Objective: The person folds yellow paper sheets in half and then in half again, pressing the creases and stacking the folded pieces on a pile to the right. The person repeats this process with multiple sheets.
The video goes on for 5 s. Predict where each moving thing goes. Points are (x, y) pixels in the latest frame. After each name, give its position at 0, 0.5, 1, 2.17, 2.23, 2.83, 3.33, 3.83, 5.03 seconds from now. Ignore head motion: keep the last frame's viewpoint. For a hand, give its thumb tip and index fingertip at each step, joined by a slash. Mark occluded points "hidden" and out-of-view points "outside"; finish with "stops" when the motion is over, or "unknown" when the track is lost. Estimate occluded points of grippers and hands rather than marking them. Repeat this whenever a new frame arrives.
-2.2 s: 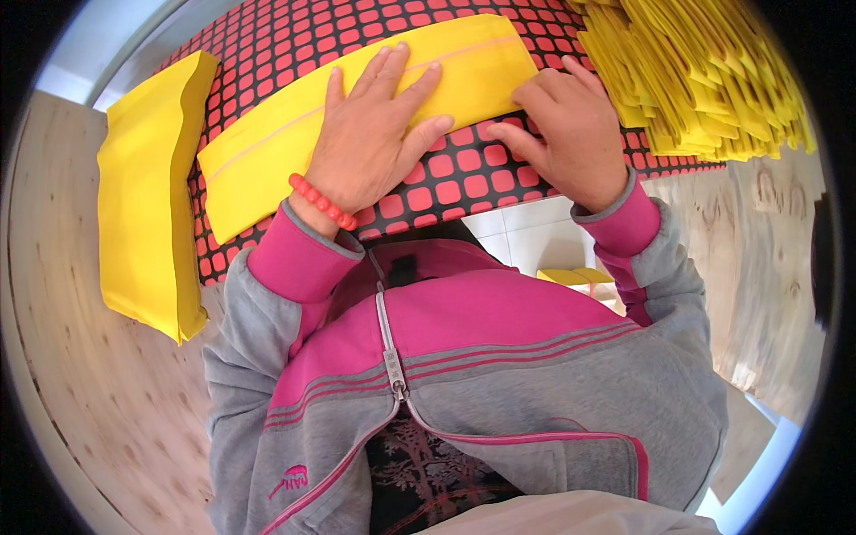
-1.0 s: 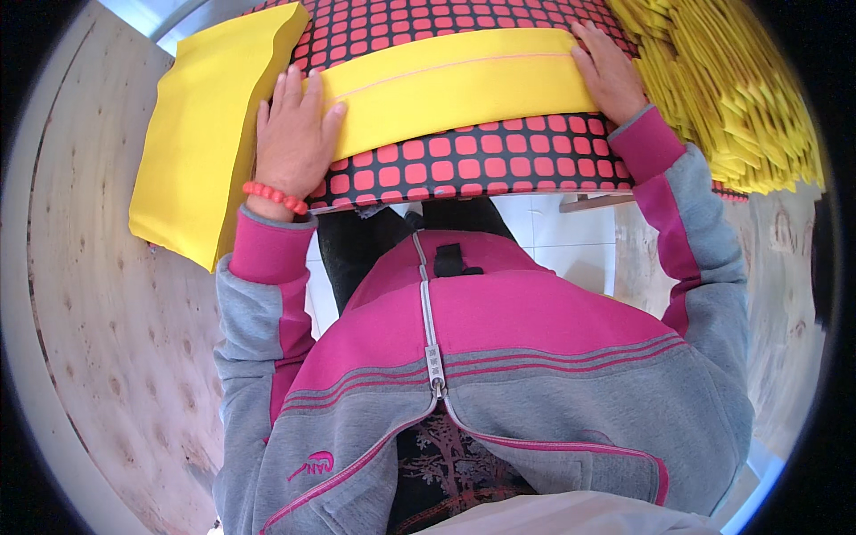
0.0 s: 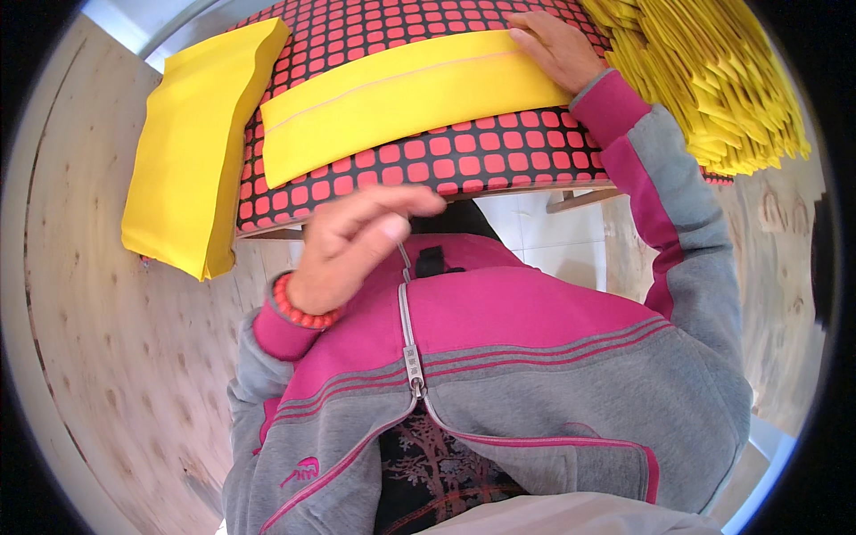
folded yellow paper with pink stripe: (415, 91) (415, 199) (447, 299) (375, 80) (377, 80) (365, 59) (372, 25) (364, 29) (380, 93)
left hand: (390, 221)/(412, 189) (413, 219)/(445, 204) (410, 344)/(438, 293) (353, 94)/(369, 70) (344, 96)/(365, 75) (348, 111)/(314, 68) (394, 118)/(386, 58) (393, 135)/(392, 61) (304, 216)/(351, 216)
right hand: (520, 34)/(517, 19) (542, 216)/(546, 215) (405, 139)/(380, 154) outside/(370, 2) (401, 14)/(380, 17) (427, 24)/(435, 37) (346, 48)/(320, 35) outside outside

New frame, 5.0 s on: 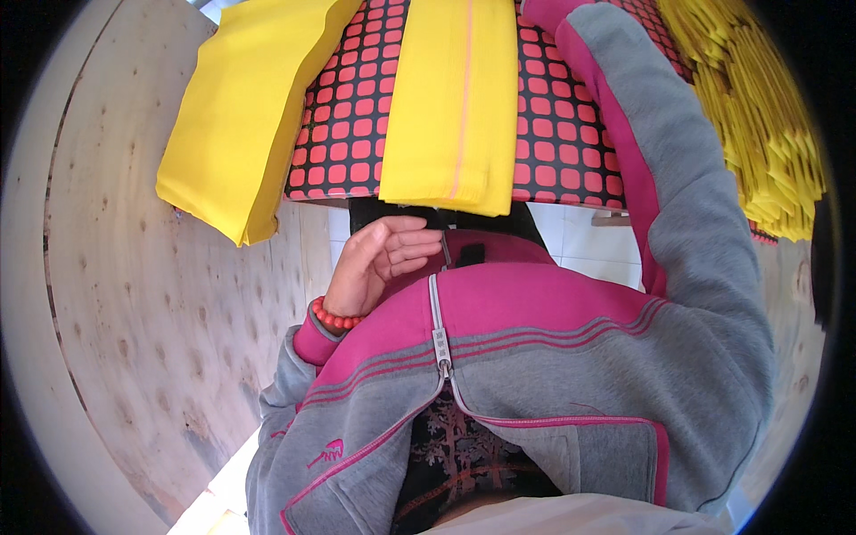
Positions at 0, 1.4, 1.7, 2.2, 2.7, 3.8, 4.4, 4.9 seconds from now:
folded yellow paper with pink stripe: (455, 91) (455, 147) (420, 166) (459, 159) (466, 171) hidden hidden hidden
left hand: (369, 218)/(416, 222) (343, 333)/(331, 282) (290, 307)/(276, 253) (303, 271)/(297, 219) (307, 257)/(314, 214) (340, 274)/(383, 264) unknown
right hand: outside (632, 21)/(590, 39) (625, 29)/(548, 55) (646, 72)/(581, 86) (612, 119)/(569, 117) unknown

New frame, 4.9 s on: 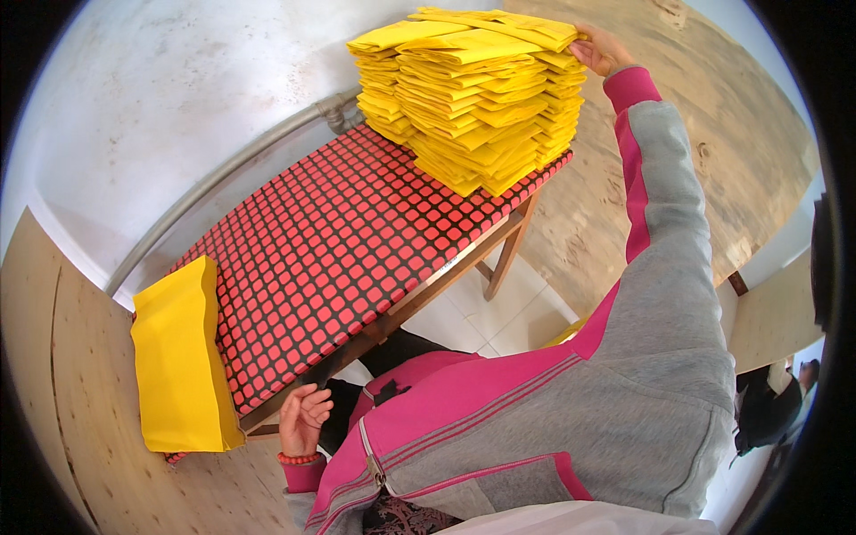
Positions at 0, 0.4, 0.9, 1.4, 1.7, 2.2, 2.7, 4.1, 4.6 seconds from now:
unfolded yellow paper sheets: (178, 358) (178, 358) (178, 358) (178, 358) (178, 358) (178, 358) (198, 423) stops
left hand: (289, 396)/(309, 385) (305, 407)/(323, 396) (306, 428)/(315, 419) (297, 465)/(301, 458) (273, 477)/(276, 469) (204, 488)/(200, 475) (204, 474)/(195, 461) (207, 471)/(204, 460) (208, 466)/(206, 464)
right hand: (572, 22)/(567, 29) (595, 48)/(593, 56) (380, 388)/(386, 386) (306, 382)/(296, 375) (300, 383)/(286, 369) (248, 474)/(241, 469) (221, 460)/(205, 463) (210, 459)/(207, 457) (209, 457)/(199, 450)

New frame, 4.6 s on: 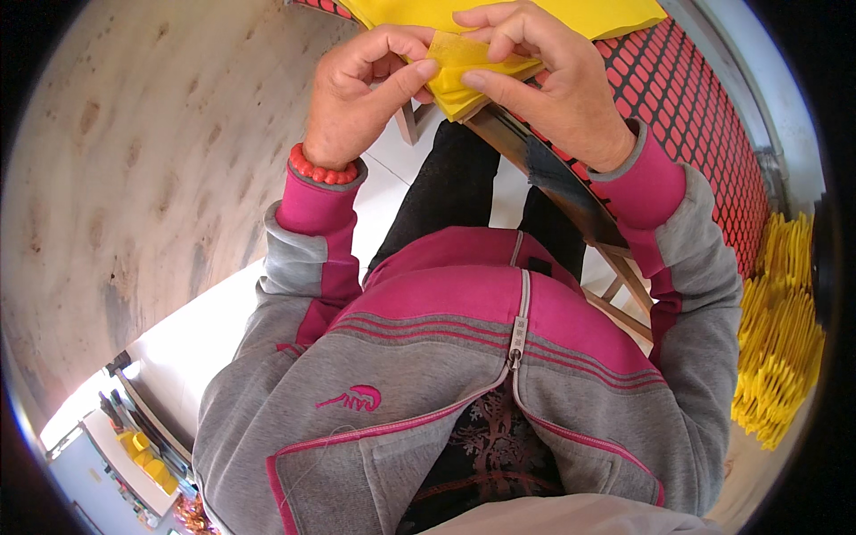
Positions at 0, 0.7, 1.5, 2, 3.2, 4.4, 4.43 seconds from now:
unfolded yellow paper sheets: (481, 24) (485, 22) (479, 22) (480, 78) (484, 14) (472, 25) (472, 26)
left hand: (428, 66)/(429, 60) (424, 66)/(430, 56) (412, 61)/(423, 51) (417, 67)/(424, 56) (412, 55)/(420, 44) stops
right hand: (478, 77)/(489, 51) (478, 75)/(489, 57) (466, 76)/(477, 64) (568, 120)/(565, 107) (543, 129)/(555, 111) (480, 82)/(491, 68) (481, 81)/(491, 67)

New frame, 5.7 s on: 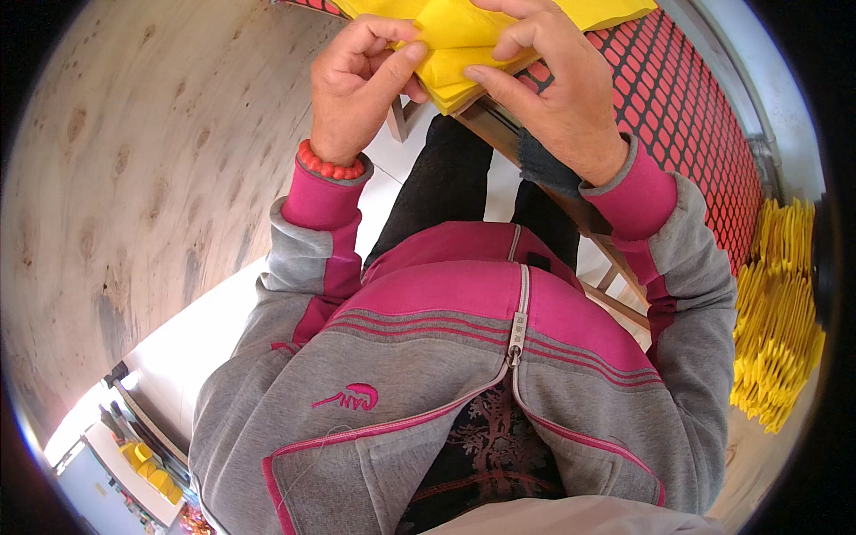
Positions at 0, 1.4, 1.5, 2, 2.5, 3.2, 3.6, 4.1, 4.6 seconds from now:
unfolded yellow paper sheets: (468, 21) (464, 20) (465, 21) (464, 19) (475, 52) (483, 38) (478, 28) (453, 28) (458, 28)
left hand: (412, 53)/(418, 36) (413, 56)/(418, 34) (411, 53)/(415, 34) (398, 56)/(410, 34) (404, 69)/(423, 47) (405, 67)/(425, 49) (393, 59)/(426, 48) (392, 61)/(424, 44) (408, 54)/(416, 40)
right hand: (480, 74)/(495, 52) (479, 73)/(495, 52) (481, 73)/(499, 50) (478, 72)/(491, 54) (516, 94)/(532, 72) (539, 180)/(551, 174) (515, 158)/(521, 144) (469, 79)/(479, 66) (473, 68)/(490, 47)

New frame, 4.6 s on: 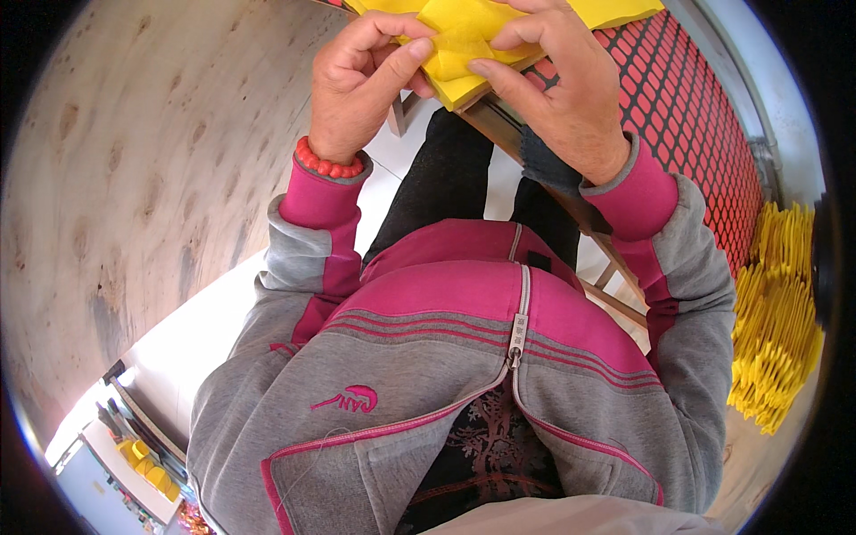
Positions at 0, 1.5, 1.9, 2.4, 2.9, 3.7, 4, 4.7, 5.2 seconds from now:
left hand: (412, 48)/(422, 34) (406, 56)/(412, 39) (399, 35)/(392, 23) (421, 57)/(430, 42) (399, 34)/(401, 25) (400, 41)/(405, 31) (397, 35)/(402, 25) (408, 47)/(410, 26) (390, 36)/(393, 25)

